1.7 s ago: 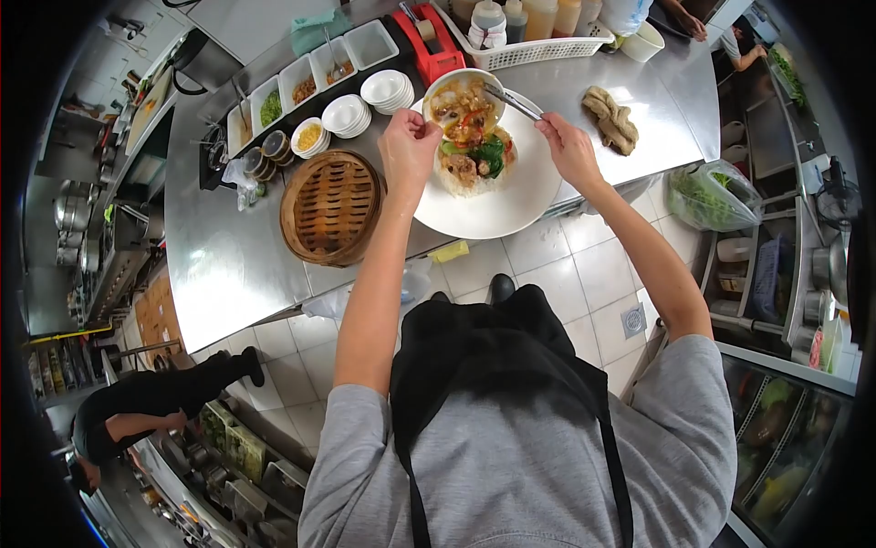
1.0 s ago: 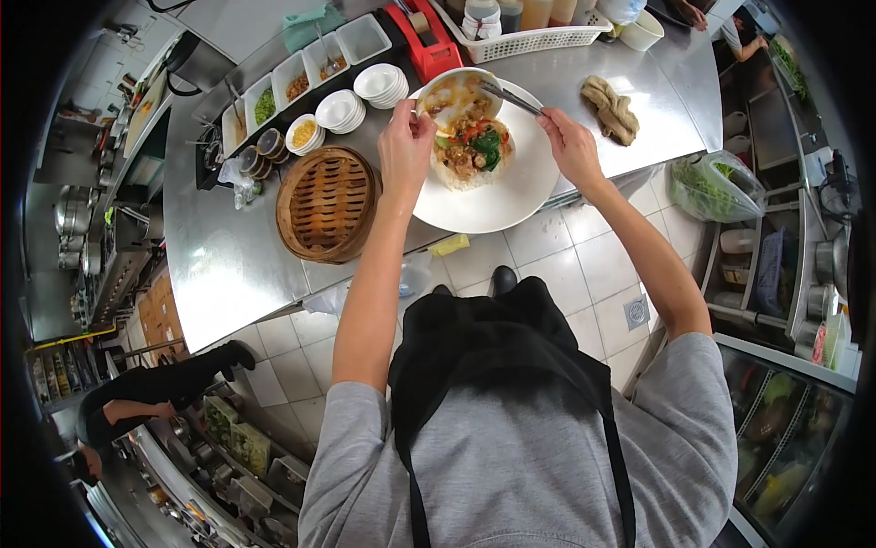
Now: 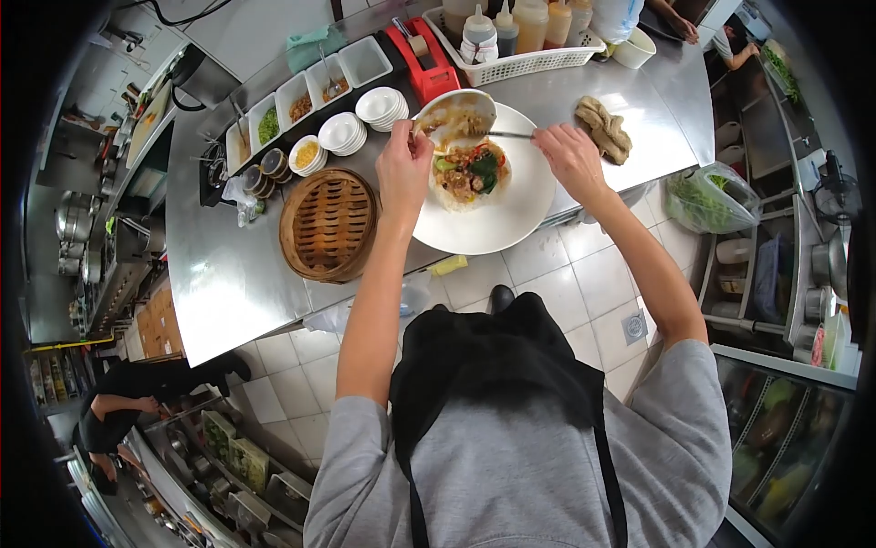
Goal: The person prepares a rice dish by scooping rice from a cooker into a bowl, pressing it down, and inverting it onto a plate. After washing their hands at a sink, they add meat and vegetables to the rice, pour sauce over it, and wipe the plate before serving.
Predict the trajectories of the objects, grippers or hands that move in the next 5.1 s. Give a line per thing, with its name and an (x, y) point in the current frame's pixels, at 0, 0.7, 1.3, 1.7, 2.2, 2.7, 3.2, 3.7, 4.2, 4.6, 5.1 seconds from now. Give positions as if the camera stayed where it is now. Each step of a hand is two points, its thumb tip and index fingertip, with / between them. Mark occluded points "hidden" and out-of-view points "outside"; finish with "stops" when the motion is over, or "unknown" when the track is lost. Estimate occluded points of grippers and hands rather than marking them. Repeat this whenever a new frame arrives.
small white bowl: (454, 118) (470, 124) (472, 124) (439, 112) (330, 206) (248, 267) stops
metal tongs: (504, 134) (491, 144) (489, 149) (508, 150) (350, 177) (263, 256) stops
bamboo steamer basket: (330, 225) (330, 225) (330, 225) (330, 225) (330, 225) (330, 225) (290, 250) (257, 268) stops
small sauce spoon: hidden hidden hidden hidden hidden hidden (217, 173) (212, 177) (213, 174) (209, 218) (395, 183)
left hand: (424, 131)/(415, 128) (437, 142)/(428, 128) (439, 140)/(430, 128) (408, 130)/(402, 130) (296, 226)/(299, 228) (282, 244)/(259, 241) (250, 277)/(229, 274) (217, 302)/(210, 301) (214, 319)/(209, 319) (218, 333)/(212, 332) (236, 351)/(233, 349)
right hand: (539, 138)/(541, 132) (534, 142)/(531, 136) (530, 149)/(532, 144) (542, 153)/(545, 147) (374, 176)/(369, 163) (292, 184)/(300, 179) (211, 170)/(214, 159) (210, 173)/(210, 169) (213, 172)/(216, 166) (214, 203)/(217, 200) (432, 172)/(431, 175)

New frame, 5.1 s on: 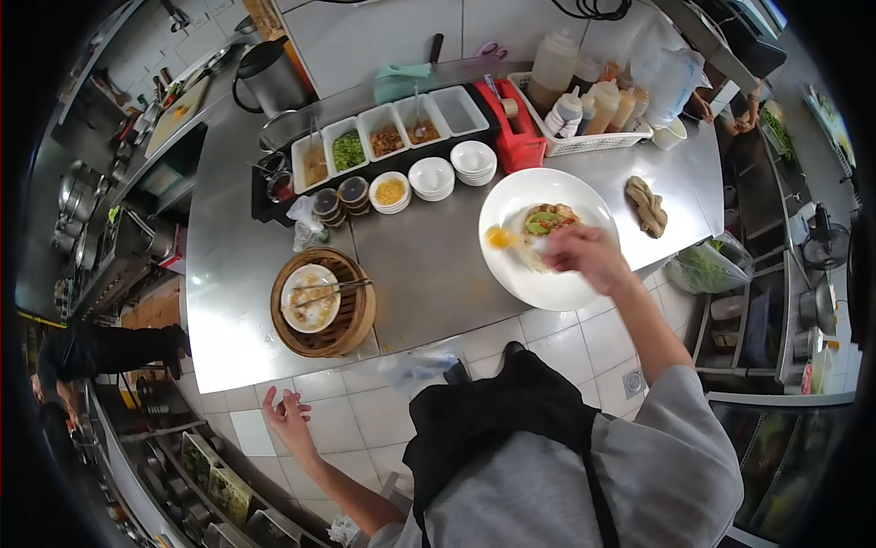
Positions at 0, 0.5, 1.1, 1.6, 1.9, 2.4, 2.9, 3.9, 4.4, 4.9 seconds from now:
small sauce spoon: (511, 240) (589, 230) (584, 215) (339, 156) (284, 185) (270, 177) (270, 177) hidden hidden hidden
squeeze bottle with white label: (565, 114) (565, 114) (565, 114) (565, 114) (565, 114) (565, 114) (565, 114) (614, 161) (661, 149) (568, 117)
left hand: (286, 388)/(275, 384) (301, 358)/(286, 354) (304, 367)/(287, 363) (289, 394)/(277, 392) (292, 412)/(281, 410) (294, 420)/(284, 417) (312, 425)/(296, 424) (328, 398)/(303, 394) (356, 376)/(325, 372) (391, 375)/(354, 372)
right hand: (555, 237)/(550, 239) (615, 250)/(616, 240) (618, 233)/(615, 226) (379, 152)/(373, 154) (279, 168)/(285, 163) (580, 106)/(585, 108) (637, 182)/(649, 185) (588, 192)/(580, 183) (648, 154)/(661, 137) (560, 122)/(583, 104)

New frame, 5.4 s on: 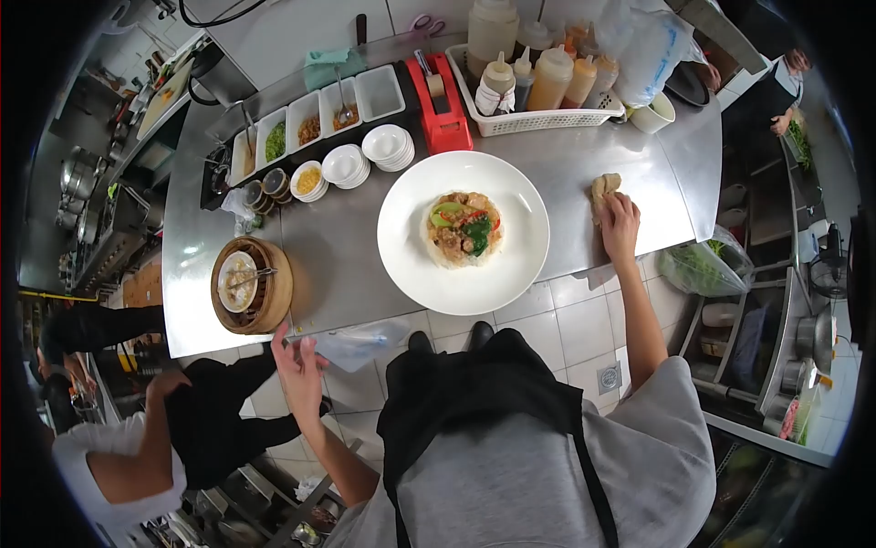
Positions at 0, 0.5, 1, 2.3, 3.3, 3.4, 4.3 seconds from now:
large white plate of rice: (463, 232) (463, 232) (463, 232) (463, 232) (463, 243) (473, 259) (616, 203)
beige wiping cloth: (604, 196) (532, 149) (560, 307) (358, 196) (534, 321) (545, 312) (657, 193)
left hand: (306, 335)/(286, 323) (329, 354)/(308, 340) (461, 365)/(457, 333) (362, 351)/(364, 337) (411, 286)/(412, 259) (412, 298)/(416, 271) (554, 237)/(544, 209)
right hand: (601, 205)/(609, 186) (536, 161)/(523, 152) (563, 309)/(557, 297) (383, 217)/(373, 217) (539, 314)/(546, 297) (565, 299)/(563, 281) (693, 195)/(682, 186)

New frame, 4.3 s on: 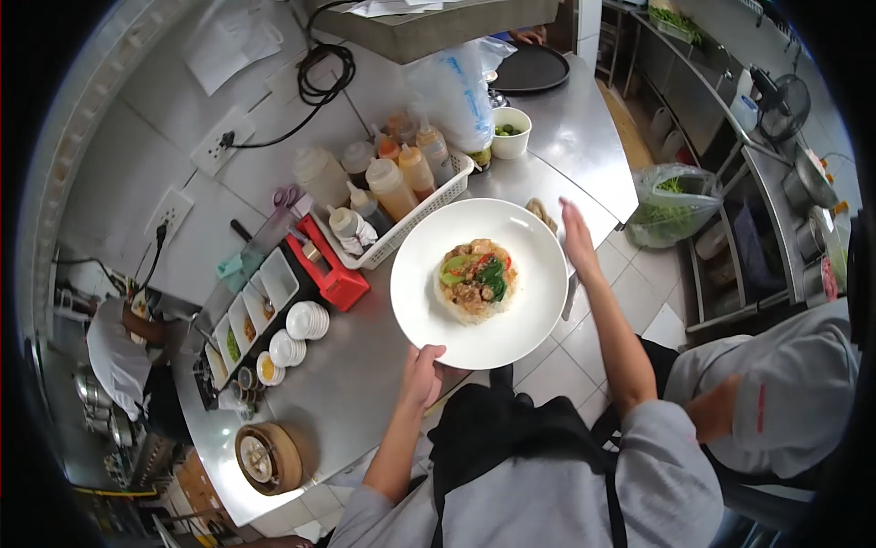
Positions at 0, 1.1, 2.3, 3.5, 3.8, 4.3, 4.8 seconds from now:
large white plate of rice: (479, 282) (561, 59) (517, 36) (517, 36) hidden hidden hidden
beige wiping cloth: (542, 215) (542, 215) (542, 215) (544, 225) (516, 231) (422, 284) (350, 397)
left hand: (441, 344)/(430, 319) (507, 161)/(516, 171) (506, 224)/(496, 230) (533, 222)/(521, 217) (524, 241)/(499, 245) (370, 420)/(365, 416) (267, 482)/(279, 490)
right hand: (568, 203)/(560, 196) (592, 67)/(582, 77) (566, 62)/(561, 67) (565, 198)/(534, 193) (538, 224)/(511, 203) (434, 315)/(421, 283) (342, 443)/(321, 417)

